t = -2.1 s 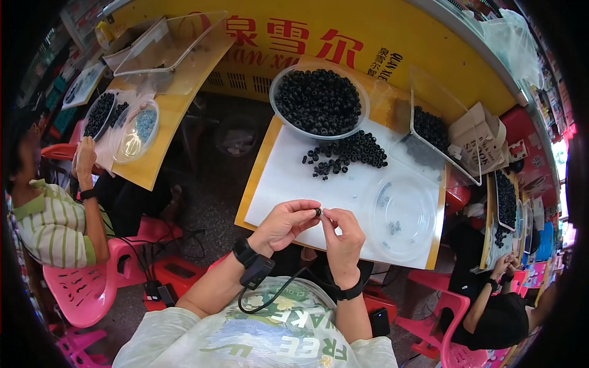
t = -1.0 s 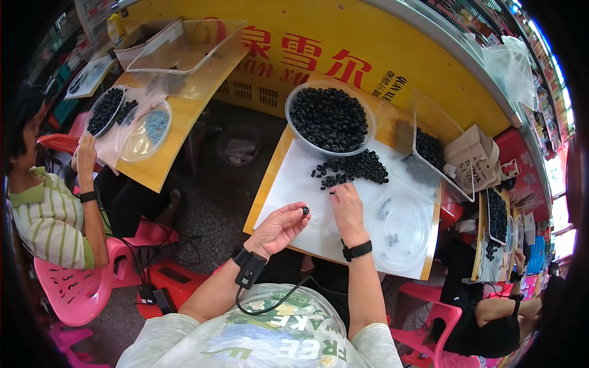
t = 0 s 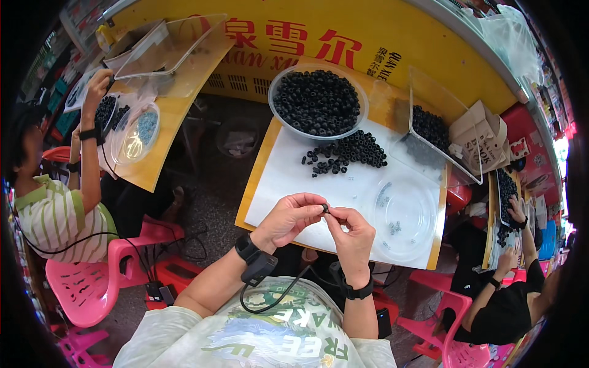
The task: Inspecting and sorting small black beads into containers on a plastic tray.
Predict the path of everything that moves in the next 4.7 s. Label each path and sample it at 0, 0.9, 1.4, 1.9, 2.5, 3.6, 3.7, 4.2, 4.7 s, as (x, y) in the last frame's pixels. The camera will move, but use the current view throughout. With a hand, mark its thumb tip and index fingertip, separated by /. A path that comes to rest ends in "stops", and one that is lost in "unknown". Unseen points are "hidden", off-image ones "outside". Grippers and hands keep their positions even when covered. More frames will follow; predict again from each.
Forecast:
black bead: (325, 208) (329, 224) hidden hidden hidden hidden hidden hidden hidden
black bead: hidden hidden hidden hidden (320, 199) (297, 203) (293, 202) (292, 199) (317, 206)
small black plastic insert: hidden hidden hidden hidden hidden hidden hidden (318, 178) (329, 207)
left hand: (317, 207)/(322, 201) (322, 221)/(330, 212) (313, 166)/(314, 159) (323, 174)/(327, 168) (314, 201)/(320, 192) (292, 205)/(293, 199) (288, 204)/(290, 198) (287, 201)/(289, 195) (310, 205)/(314, 199)
right hand: (328, 217)/(331, 211) (330, 230)/(331, 215) (458, 141)/(471, 127) (359, 202)/(360, 194) (334, 204)/(335, 199) (351, 177)/(352, 171) (338, 179)/(339, 173) (320, 181)/(319, 176) (332, 210)/(330, 201)

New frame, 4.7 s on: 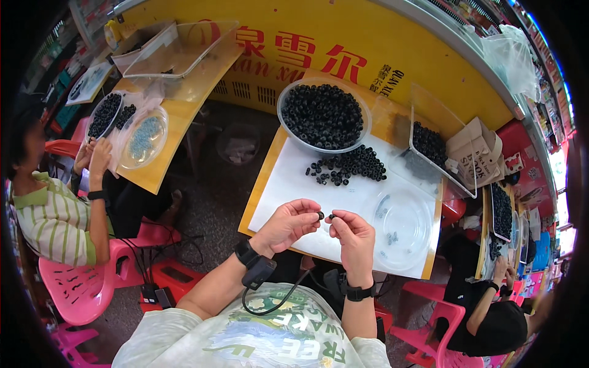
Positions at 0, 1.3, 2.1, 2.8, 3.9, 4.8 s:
black bead: (320, 215) (324, 237) hidden hidden hidden hidden
black bead: hidden hidden hidden (325, 207) (303, 204) (320, 210)
left hand: (313, 214)/(317, 208) (320, 234)/(327, 224) (331, 188)/(338, 182) (317, 207)/(323, 202) (298, 202)/(301, 199) (313, 210)/(316, 205)
right hand: (335, 220)/(332, 211) (323, 244)/(324, 228) (387, 192)/(391, 182) (337, 206)/(335, 199) (351, 201)/(352, 198) (325, 216)/(328, 210)

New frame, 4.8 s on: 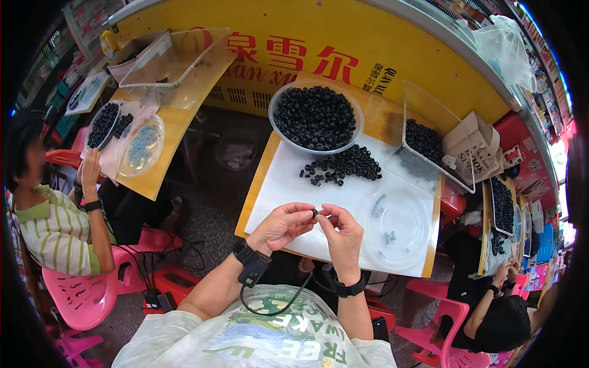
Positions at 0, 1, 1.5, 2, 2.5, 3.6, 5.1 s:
black bead: (315, 213) (314, 211) (320, 216) (320, 230) (338, 222) hidden hidden
black bead: hidden hidden hidden hidden hidden (321, 201) (337, 232)
left hand: (308, 213)/(311, 207) (307, 211)/(310, 207) (314, 213)/(318, 210) (317, 225)/(322, 215) (316, 223)/(320, 218) (318, 200)/(323, 198) (332, 233)/(338, 227)
right hand: (320, 218)/(322, 212) (330, 216)/(330, 209) (324, 224)/(327, 217) (318, 237)/(321, 222) (341, 227)/(342, 215) (392, 258)/(391, 254) (375, 248)/(376, 243)

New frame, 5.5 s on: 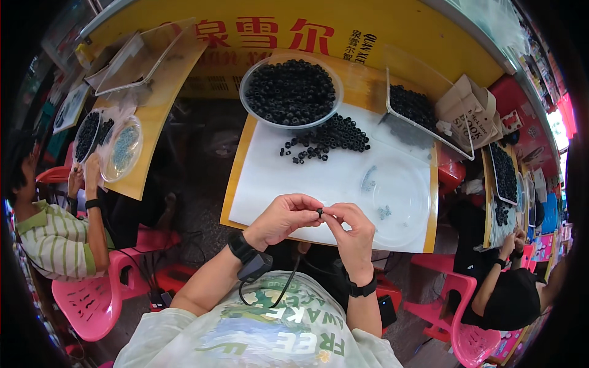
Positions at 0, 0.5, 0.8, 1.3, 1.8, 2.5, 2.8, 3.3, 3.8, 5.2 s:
black bead: (319, 212) (292, 194) (284, 194) (301, 191) (301, 196) (304, 217) (381, 142) hidden hidden hidden
small black plastic insert: hidden hidden (307, 161) (307, 194) hidden hidden hidden hidden hidden hidden
left hand: (315, 214)/(321, 206) (287, 196)/(290, 189) (278, 196)/(281, 189) (292, 192)/(299, 184) (295, 196)/(303, 190) (300, 217)/(311, 201) (298, 199)/(309, 194) (296, 199)/(307, 195) (303, 200)/(309, 198) (406, 216)/(408, 212)
right hand: (327, 217)/(329, 207) (321, 173)/(321, 165) (308, 165)/(309, 159) (309, 198)/(312, 192) (305, 205)/(310, 199) (302, 224)/(302, 210) (380, 152)/(381, 138) (328, 162)/(328, 154) (315, 214)/(317, 201) (408, 221)/(404, 215)

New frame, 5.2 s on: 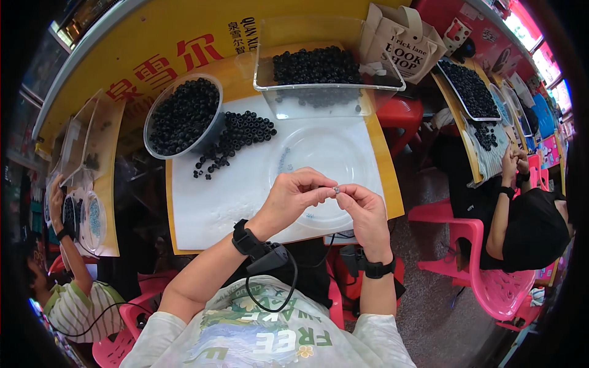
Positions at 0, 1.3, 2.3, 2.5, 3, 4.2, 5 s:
black bead: hidden (327, 188) hidden hidden (293, 208) (202, 210) (225, 204)
small black plastic insert: hidden hidden hidden hidden hidden (219, 173) (238, 203)
left hand: (331, 192)/(335, 187) (335, 196)/(338, 184) (291, 186)/(294, 182) (289, 195)/(295, 188) (286, 211)/(293, 201) (197, 214)/(201, 206) (217, 206)/(223, 198)
right hand: (340, 195)/(334, 190) (343, 192)/(343, 191) (361, 185)/(362, 174) (340, 201)/(338, 190) (307, 212)/(306, 202) (222, 177)/(220, 172) (241, 207)/(236, 196)

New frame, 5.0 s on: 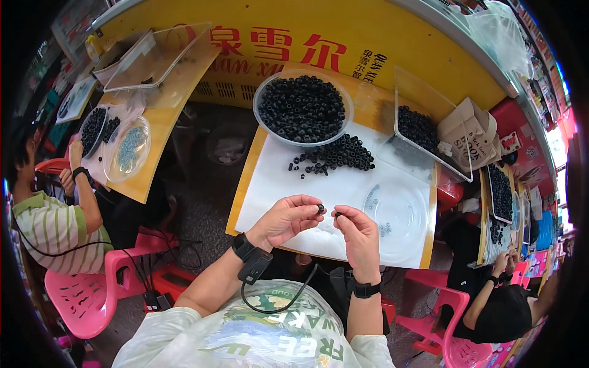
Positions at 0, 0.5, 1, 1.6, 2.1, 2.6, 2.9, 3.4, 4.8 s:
black bead: (320, 209) (328, 215) (334, 214) (334, 216) (334, 226) (331, 230) (324, 234) (319, 240) hidden
left hand: (313, 208)/(319, 203) (321, 212)/(325, 208) (326, 213)/(330, 208) (328, 215)/(333, 209) (329, 222)/(337, 209) (326, 228)/(334, 212) (319, 233)/(328, 220) (314, 240)/(326, 221) (308, 170)/(306, 163)
right hand: (339, 219)/(336, 207) (346, 223)/(345, 213) (344, 222)/(346, 211) (337, 225)/(341, 217) (332, 235)/(335, 217) (329, 237)/(330, 220) (322, 242)/(323, 227) (316, 247)/(313, 232) unknown

